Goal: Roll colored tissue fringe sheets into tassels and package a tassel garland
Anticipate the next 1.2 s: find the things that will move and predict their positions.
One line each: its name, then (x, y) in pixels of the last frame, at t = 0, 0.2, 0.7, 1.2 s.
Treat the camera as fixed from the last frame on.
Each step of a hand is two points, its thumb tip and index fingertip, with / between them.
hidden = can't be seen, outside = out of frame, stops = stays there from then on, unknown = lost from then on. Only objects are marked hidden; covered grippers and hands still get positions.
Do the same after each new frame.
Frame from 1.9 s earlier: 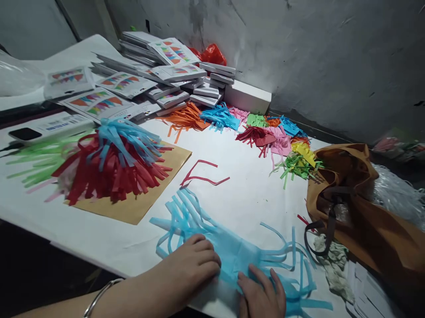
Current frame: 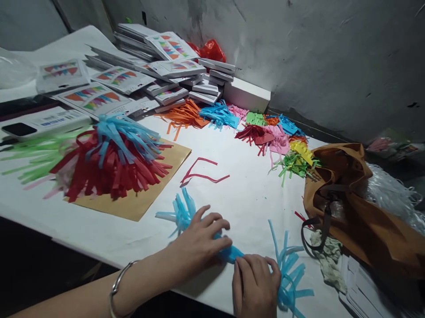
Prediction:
left hand: (225, 254)/(226, 246) (221, 250)/(216, 260) (215, 242)/(215, 247) (221, 251)/(219, 258)
right hand: (242, 264)/(234, 262) (233, 268)/(226, 261) (249, 257)/(246, 263) (234, 261)/(226, 262)

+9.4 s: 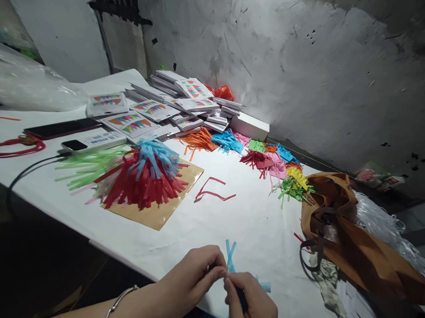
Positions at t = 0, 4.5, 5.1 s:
light blue tissue fringe sheet: (234, 278) (146, 147) (146, 147)
stack of orange tissue fringe sheets: (197, 140) (202, 141) (204, 152)
left hand: (226, 267)/(219, 280) (214, 131)/(212, 134) (213, 130)/(214, 139)

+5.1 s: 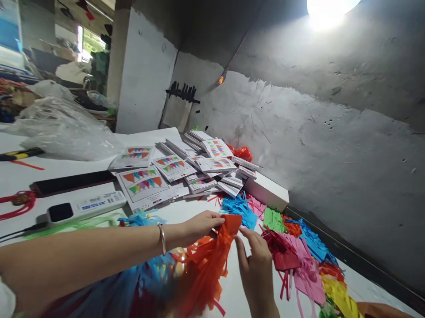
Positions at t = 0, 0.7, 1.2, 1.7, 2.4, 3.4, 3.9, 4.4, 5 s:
stack of orange tissue fringe sheets: (211, 256) (209, 277) (206, 286) (206, 287) (204, 289) (207, 266) (206, 194) (210, 207) (210, 207)
orange tissue fringe sheet: hidden hidden hidden hidden hidden (242, 289) (246, 317) outside hidden
left hand: (231, 222)/(230, 230) (230, 254)/(229, 256) (231, 256)/(228, 260) (229, 258)/(225, 261) (217, 268)/(219, 271) (223, 228)/(221, 231) (232, 173)/(230, 172) unknown
right hand: (238, 239)/(238, 230) (229, 249)/(227, 258) (220, 265)/(217, 262) (222, 271)/(217, 272) (229, 267)/(237, 250) (268, 291)/(262, 294) unknown

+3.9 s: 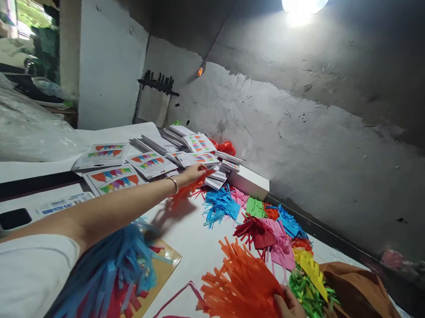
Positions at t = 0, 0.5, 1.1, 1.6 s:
stack of orange tissue fringe sheets: (186, 190) (190, 201) stops
orange tissue fringe sheet: (222, 290) (226, 317) outside hidden

